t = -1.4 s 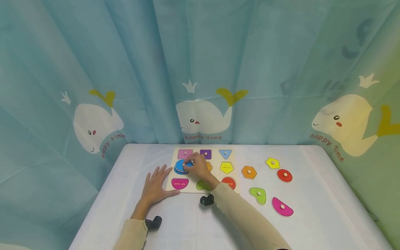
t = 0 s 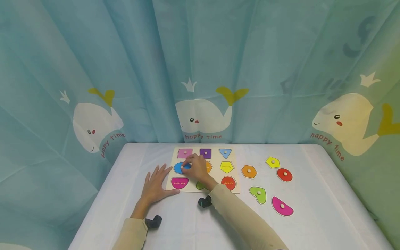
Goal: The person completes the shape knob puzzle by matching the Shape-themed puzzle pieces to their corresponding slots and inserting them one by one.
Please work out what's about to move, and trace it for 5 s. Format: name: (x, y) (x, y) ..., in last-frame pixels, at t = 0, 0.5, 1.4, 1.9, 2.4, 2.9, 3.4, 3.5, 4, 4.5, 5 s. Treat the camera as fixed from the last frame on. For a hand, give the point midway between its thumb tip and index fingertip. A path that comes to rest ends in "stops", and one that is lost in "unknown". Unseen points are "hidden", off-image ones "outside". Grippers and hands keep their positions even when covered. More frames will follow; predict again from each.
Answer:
right hand: (181, 168) (181, 168) (184, 165) (194, 162) (212, 161) (233, 161) (245, 165) (246, 166) (247, 171) stops

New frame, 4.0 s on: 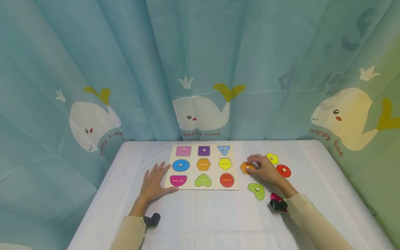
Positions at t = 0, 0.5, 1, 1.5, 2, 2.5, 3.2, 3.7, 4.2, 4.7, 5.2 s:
orange hexagon puzzle piece: (248, 168) (248, 168) (248, 168) (246, 164) (241, 159) (234, 156) (220, 157) (207, 160) (204, 163) stops
right hand: (246, 168) (247, 169) (247, 169) (245, 165) (241, 160) (234, 157) (218, 158) (207, 161) (203, 164) stops

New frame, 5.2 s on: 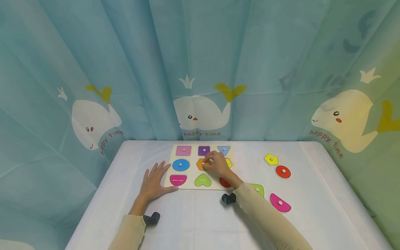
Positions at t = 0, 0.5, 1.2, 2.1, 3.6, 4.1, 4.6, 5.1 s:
right hand: (203, 165) (203, 165) (207, 160) (238, 148) (274, 156) (273, 161) stops

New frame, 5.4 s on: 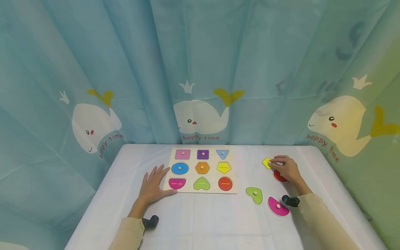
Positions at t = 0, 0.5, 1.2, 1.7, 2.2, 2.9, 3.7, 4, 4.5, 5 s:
yellow pentagon puzzle piece: (269, 163) (269, 162) (264, 156) (256, 152) (245, 153) (231, 156) (225, 164) (225, 166) stops
right hand: (271, 163) (271, 163) (265, 155) (257, 152) (245, 153) (231, 157) (225, 164) (224, 166) stops

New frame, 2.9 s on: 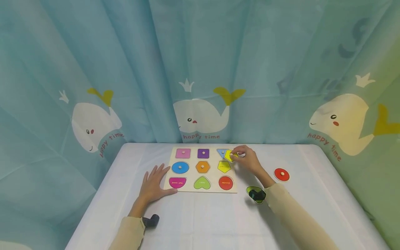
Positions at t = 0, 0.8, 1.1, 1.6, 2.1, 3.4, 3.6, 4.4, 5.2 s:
yellow pentagon puzzle piece: (231, 156) (225, 163) (225, 165) stops
right hand: (232, 156) (226, 163) (225, 166) (224, 166) (224, 167) (227, 164) (234, 162) (264, 183) (275, 208)

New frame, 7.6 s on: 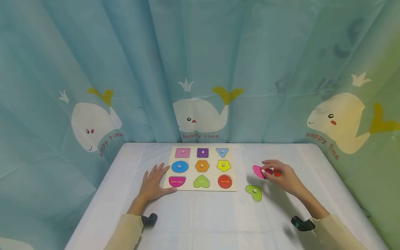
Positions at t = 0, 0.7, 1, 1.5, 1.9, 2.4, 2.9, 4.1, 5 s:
magenta semicircle puzzle piece: (262, 172) (243, 163) (231, 161) (213, 162) (199, 165) (186, 170) (178, 178) stops
right hand: (263, 173) (242, 163) (231, 162) (212, 162) (198, 165) (184, 170) (176, 178) (176, 180) (176, 181)

